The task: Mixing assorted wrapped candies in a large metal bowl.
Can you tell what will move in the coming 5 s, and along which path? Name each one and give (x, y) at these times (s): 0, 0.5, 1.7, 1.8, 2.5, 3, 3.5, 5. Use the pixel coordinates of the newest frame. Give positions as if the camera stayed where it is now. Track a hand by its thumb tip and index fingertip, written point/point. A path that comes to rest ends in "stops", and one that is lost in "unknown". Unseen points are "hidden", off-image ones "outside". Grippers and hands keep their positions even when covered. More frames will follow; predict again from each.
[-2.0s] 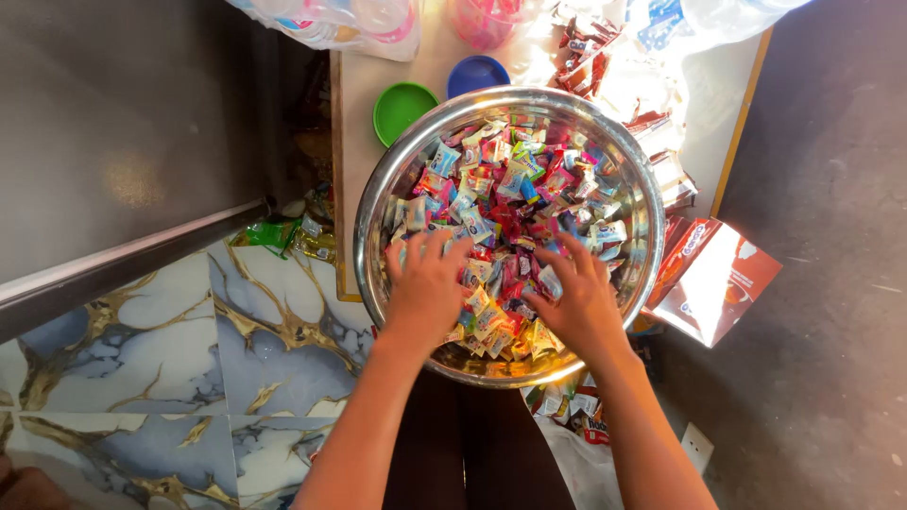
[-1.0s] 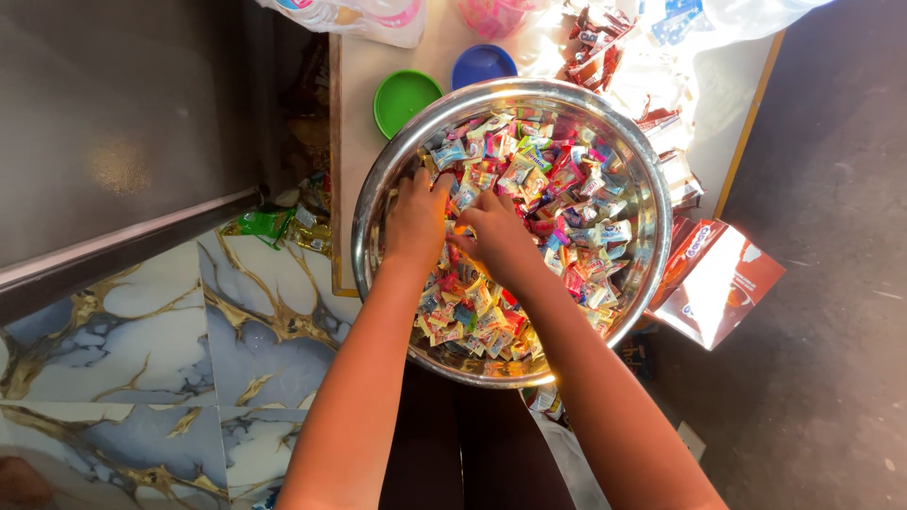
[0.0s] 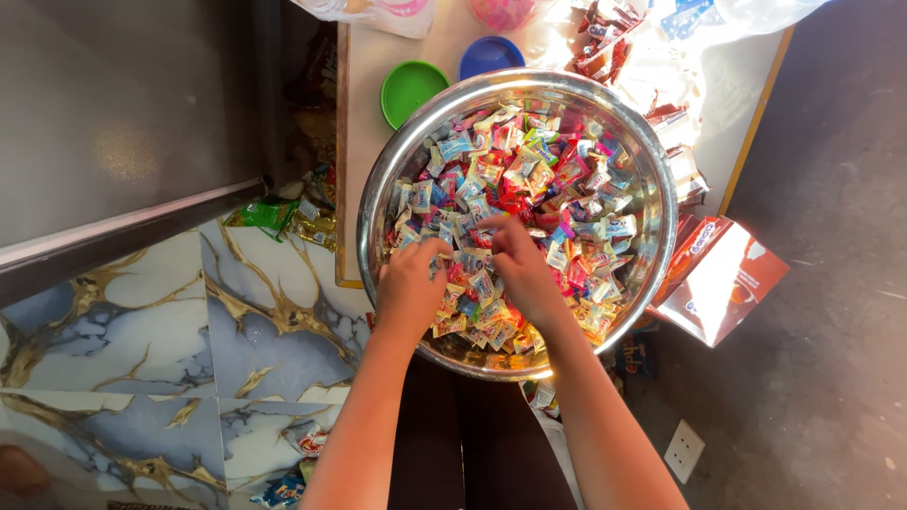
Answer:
pile of assorted wrapped candies: (516, 227) (518, 225) (536, 236) (536, 236) (536, 236) (536, 236) (536, 236) (521, 239)
handful of pink wrapped candies: hidden hidden (529, 175) (536, 152) outside outside outside hidden
left hand: (443, 271)/(444, 252) (449, 280)/(450, 267) (496, 142)/(499, 114) (509, 120)/(508, 86) outside outside (547, 42)/outside (526, 254)/(533, 239)
right hand: (496, 262)/(483, 232) (467, 282)/(476, 262) (592, 142)/(568, 117) (605, 116)/(577, 96) outside outside (746, 113)/(713, 84) (607, 269)/(599, 250)

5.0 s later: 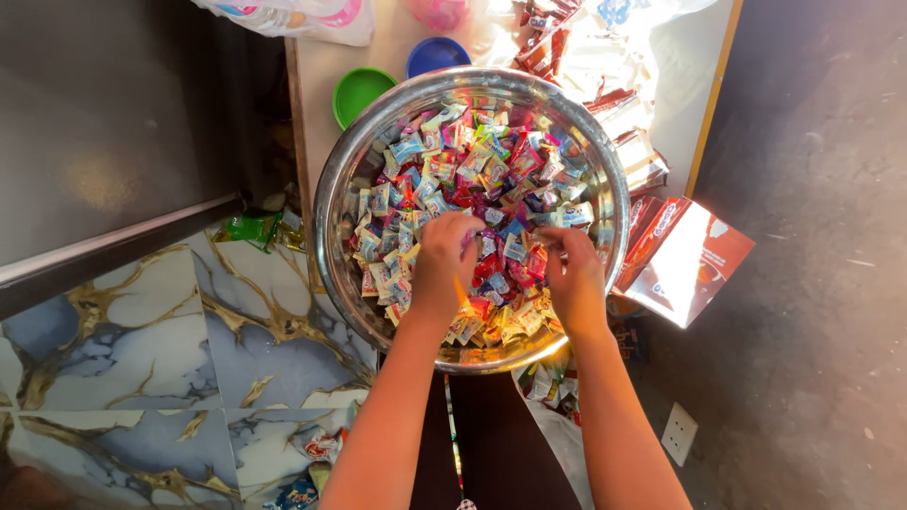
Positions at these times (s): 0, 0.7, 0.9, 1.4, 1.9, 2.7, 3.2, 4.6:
handful of pink wrapped candies: hidden (512, 215) (518, 213) (446, 207) (404, 204) hidden hidden (448, 182)
left hand: (474, 240)/(479, 225) (505, 227)/(508, 203) (510, 227)/(514, 204) (469, 207)/(446, 200) (423, 199)/(417, 191) (432, 200)/(446, 167) (446, 189)/(448, 162) (420, 185)/(416, 190)
right hand: (553, 249)/(544, 231) (525, 219)/(533, 212) (529, 214)/(529, 209) (537, 187)/(533, 158) (520, 192)/(536, 184) (484, 174)/(476, 161) (490, 156)/(492, 136) (470, 190)/(476, 185)

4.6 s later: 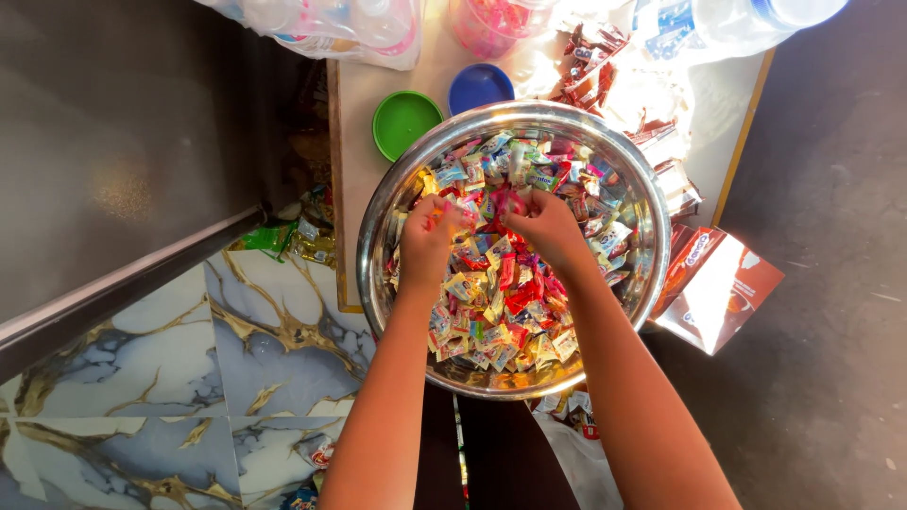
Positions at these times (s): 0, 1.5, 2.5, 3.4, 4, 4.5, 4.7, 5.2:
handful of pink wrapped candies: (485, 210) outside outside hidden hidden hidden hidden hidden
handful of pink wrapped candies: hidden hidden hidden hidden (446, 185) (413, 222) (413, 218) hidden
left hand: (458, 213)/(453, 217) outside (471, 42)/(474, 18) (459, 163)/(458, 128) (454, 184)/(443, 166) (427, 221)/(414, 214) (417, 221)/(415, 207) (433, 218)/(429, 205)
right hand: (506, 218)/(511, 212) outside (585, 36)/(573, 3) (471, 136)/(480, 127) (492, 168)/(483, 155) (473, 172)/(474, 160) (460, 176)/(473, 163) (470, 191)/(488, 185)

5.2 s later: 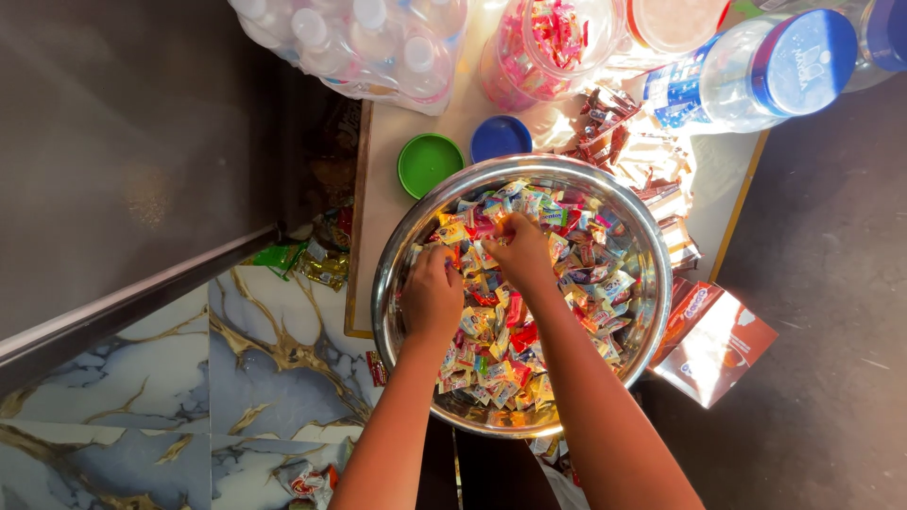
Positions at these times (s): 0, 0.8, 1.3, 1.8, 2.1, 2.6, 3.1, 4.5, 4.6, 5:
pile of assorted wrapped candies: (519, 297) (521, 299) (521, 297) (519, 296) (516, 290) (515, 287) (540, 268) stops
handful of pink wrapped candies: hidden hidden hidden hidden hidden hidden (481, 245) (593, 237) (589, 232) (605, 114)
left hand: (449, 265)/(446, 252) (464, 317)/(481, 312) (477, 353)/(507, 337) (433, 270)/(439, 256) (427, 267)/(432, 255) (434, 264)/(441, 258) (443, 276)/(444, 273) (590, 233)/(583, 206) (580, 203)/(589, 183) (611, 73)/(610, 64)
right hand: (485, 241)/(502, 236) (557, 337)/(544, 326) (561, 350)/(521, 310) (473, 232)/(481, 230) (456, 242)/(466, 231) (459, 238)/(465, 235) (488, 249)/(494, 249) (650, 211)/(619, 199) (655, 196)/(623, 180) (651, 92)/(639, 85)

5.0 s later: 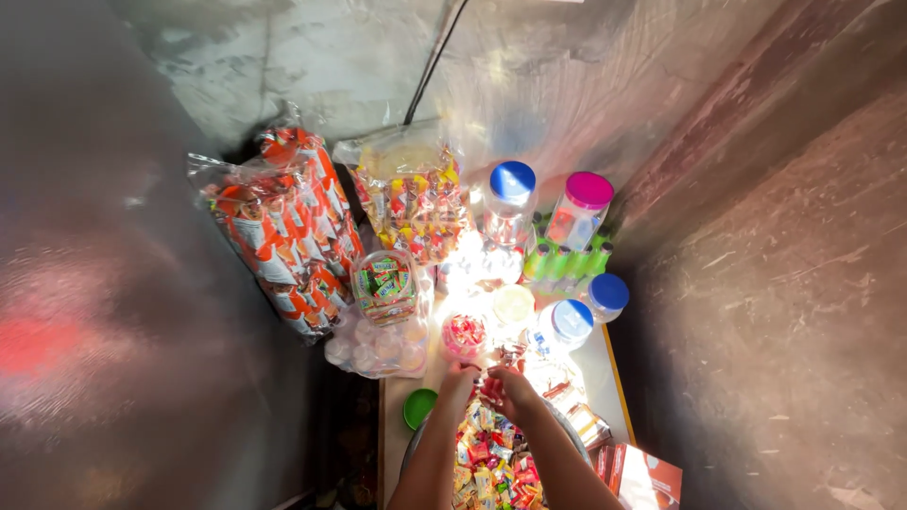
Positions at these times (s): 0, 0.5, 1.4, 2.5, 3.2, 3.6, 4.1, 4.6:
pile of assorted wrapped candies: (496, 460) (496, 460) (496, 460) (496, 506) (494, 507) (489, 503) (485, 494) (485, 502)
handful of pink wrapped candies: (485, 382) (476, 346) (473, 338) (462, 344) hidden hidden hidden hidden
left hand: (478, 368)/(478, 365) (468, 343)/(464, 332) (467, 342)/(458, 328) (459, 508)/(451, 494) outside outside outside/(457, 498) (466, 504)/(455, 477)
right hand: (491, 373)/(488, 370) (487, 341)/(488, 336) (487, 339)/(486, 336) (535, 508)/(529, 502) outside outside outside/(521, 487) (522, 484)/(520, 460)

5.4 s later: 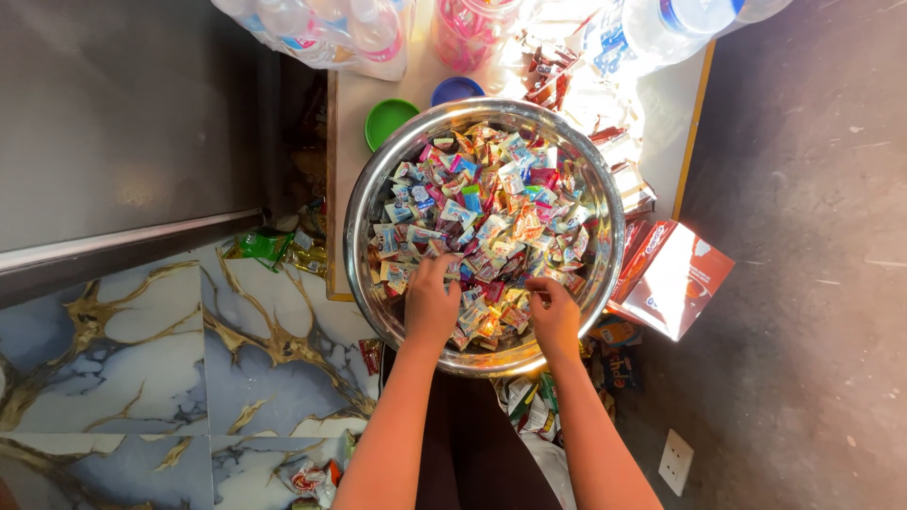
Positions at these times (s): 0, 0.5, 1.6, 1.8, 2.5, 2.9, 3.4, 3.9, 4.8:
left hand: (452, 281)/(451, 256) (429, 304)/(437, 305) (424, 317)/(433, 294) (440, 307)/(437, 300) (443, 284)/(444, 282) (469, 312)/(491, 289) (441, 316)/(446, 308) (465, 346)/(474, 293) (452, 272)/(429, 220)
right hand: (535, 292)/(530, 280) (501, 304)/(503, 298) (525, 283)/(528, 275) (531, 287)/(530, 278) (528, 298)/(529, 287) (504, 299)/(496, 284) (509, 301)/(504, 295) (477, 335)/(482, 286) (532, 262)/(548, 228)

